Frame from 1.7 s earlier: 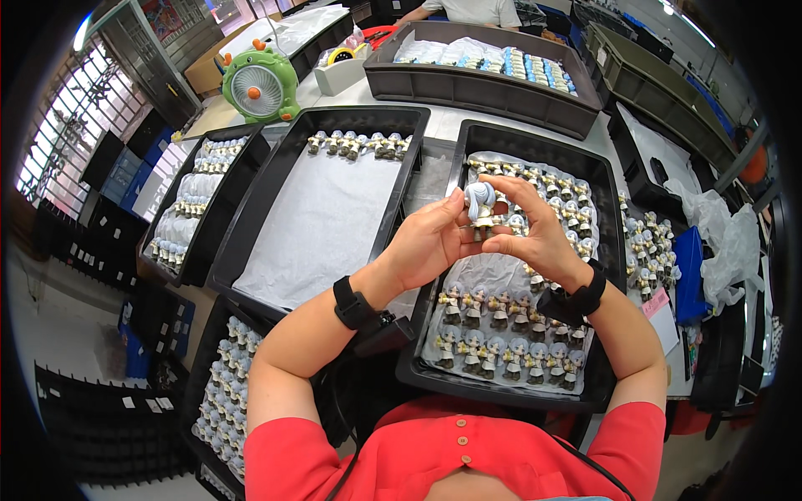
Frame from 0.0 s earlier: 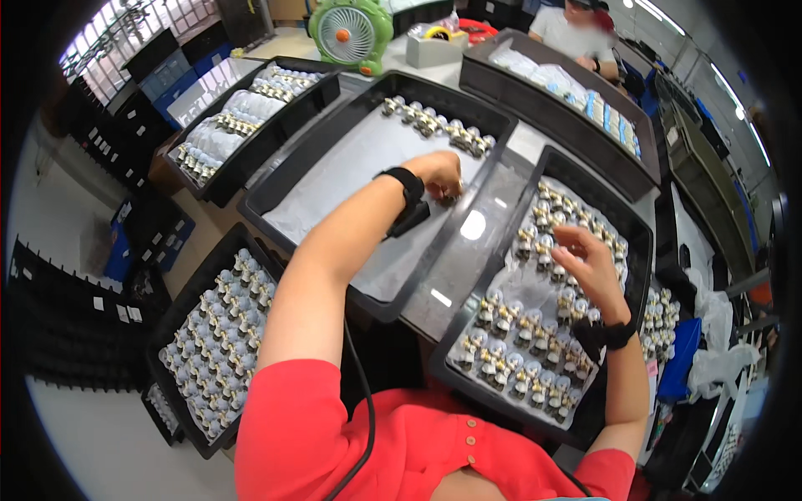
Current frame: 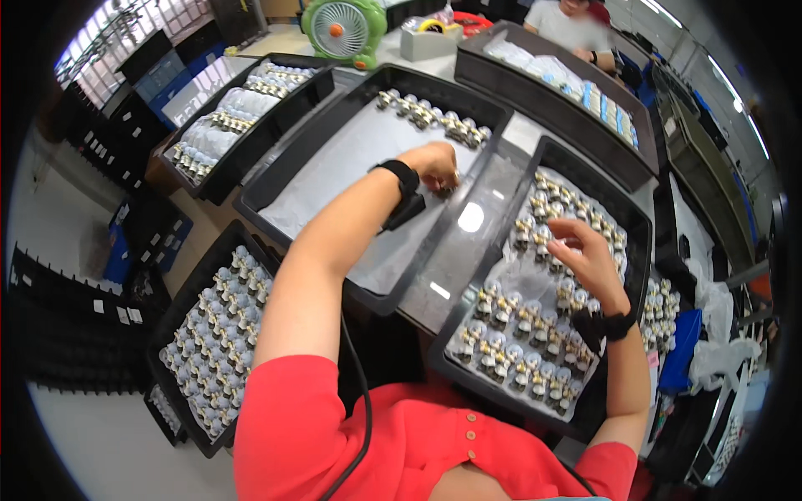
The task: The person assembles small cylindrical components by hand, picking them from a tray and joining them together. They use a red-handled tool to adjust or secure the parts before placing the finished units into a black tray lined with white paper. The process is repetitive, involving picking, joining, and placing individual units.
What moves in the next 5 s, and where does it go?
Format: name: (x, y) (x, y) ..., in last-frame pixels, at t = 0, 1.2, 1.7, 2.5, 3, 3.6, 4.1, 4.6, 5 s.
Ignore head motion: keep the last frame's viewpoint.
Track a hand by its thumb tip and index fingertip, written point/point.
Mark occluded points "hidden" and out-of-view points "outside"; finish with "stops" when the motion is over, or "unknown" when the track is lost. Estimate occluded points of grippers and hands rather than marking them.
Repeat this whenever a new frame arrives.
small blue-haired figurine: (526, 318) (555, 230) (552, 214) (554, 214) (552, 217) (559, 223) stops
left hand: (451, 185)/(448, 178) (565, 235)/(565, 210) (558, 212)/(557, 189) (558, 216)/(563, 196) (560, 245)/(562, 192) (559, 242)/(565, 200) (559, 243)/(567, 210) (556, 217)/(565, 216) (552, 212)/(566, 222)
right hand: (552, 246)/(552, 226) (555, 254)/(582, 191) (547, 258)/(581, 192) (565, 237)/(573, 205) (564, 235)/(573, 198) (565, 236)/(575, 207) (569, 233)/(576, 206) (575, 230)/(571, 208) (585, 218)/(563, 211)

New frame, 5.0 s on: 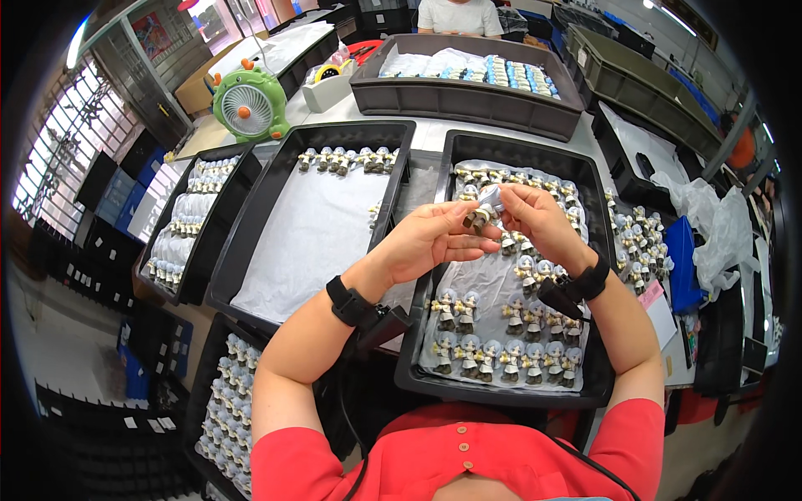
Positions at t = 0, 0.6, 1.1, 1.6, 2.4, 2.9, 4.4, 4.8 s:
small blue-haired figurine: (485, 207) (482, 207) (475, 211) (479, 216) (474, 222) (472, 219) (360, 212) (359, 219)
left hand: (464, 204)/(487, 206) (476, 220)/(487, 200) (470, 225)/(482, 189) (474, 223)/(484, 206) (462, 208)/(482, 206) (463, 206)/(483, 197) (364, 194)/(358, 193) (408, 146)/(413, 136)
right hand: (504, 192)/(484, 195) (500, 203)/(482, 185) (491, 219)/(486, 191) (488, 217)/(489, 198) (486, 214)/(476, 203) (487, 214)/(476, 198) (478, 306)/(473, 271) (475, 310)/(474, 283)

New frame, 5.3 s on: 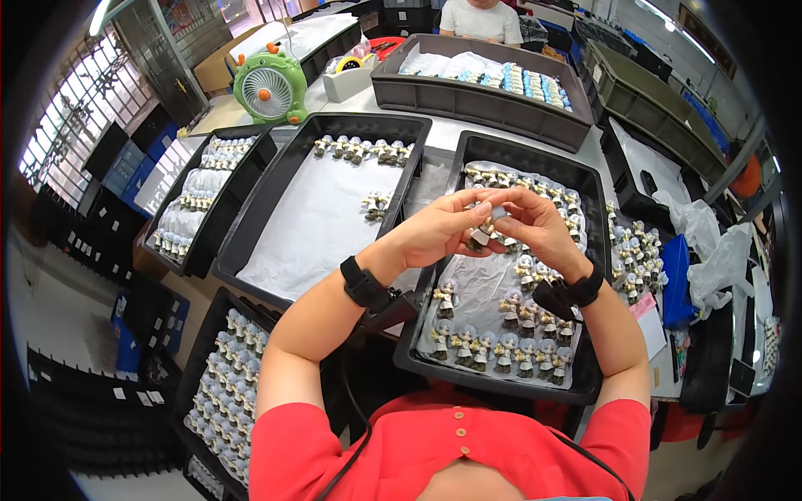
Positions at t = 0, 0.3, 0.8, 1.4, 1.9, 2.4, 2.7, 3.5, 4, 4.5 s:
small blue-haired figurine: (485, 229) (487, 226) (488, 222) (491, 216) (492, 211) (486, 196) (488, 193) (482, 188) (491, 186) (489, 187)
left hand: (487, 203)/(504, 198) (482, 201)/(500, 193) (485, 203)/(496, 192) (483, 197)/(490, 189) (486, 204)/(490, 189) (473, 189)/(474, 172) (469, 186)/(475, 166) (467, 187)/(478, 155) (468, 197)/(479, 159) (474, 190)/(475, 160)
right hand: (498, 222)/(490, 201) (497, 230)/(493, 208) (501, 223)/(494, 211) (511, 211)/(500, 200) (515, 210)/(504, 203) (506, 216)/(508, 195) (499, 219)/(514, 198) (498, 219)/(506, 198) (505, 215)/(518, 203) (499, 218)/(512, 198)

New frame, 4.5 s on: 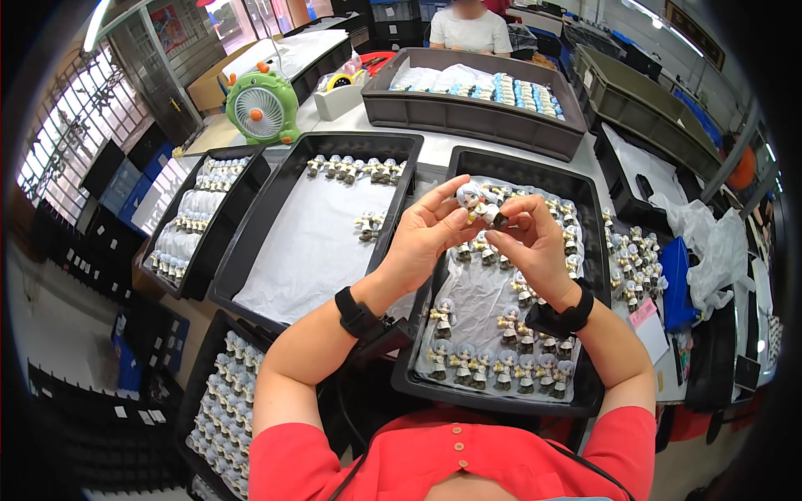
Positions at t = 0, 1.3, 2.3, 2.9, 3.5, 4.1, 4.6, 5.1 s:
small blue-haired figurine: (481, 205) (480, 213) (477, 220) (478, 229) (477, 236) (469, 221) (467, 215) (470, 223)
slim black utility knife: hidden hidden hidden hidden (617, 299) (618, 308) (554, 185) (496, 224)
left hand: (466, 209)/(467, 177) (465, 212)/(475, 188) (464, 209)/(478, 193) (465, 213)/(482, 200) (466, 220)/(482, 205) (456, 212)/(470, 194) (457, 205)/(471, 189) (459, 214)/(468, 199)
right hand: (493, 235)/(506, 214) (479, 248)/(497, 212) (503, 224)/(497, 212) (551, 175)/(534, 178) (630, 289)/(629, 287) (616, 311)/(613, 301) (559, 205)/(546, 181) (498, 240)/(487, 211)

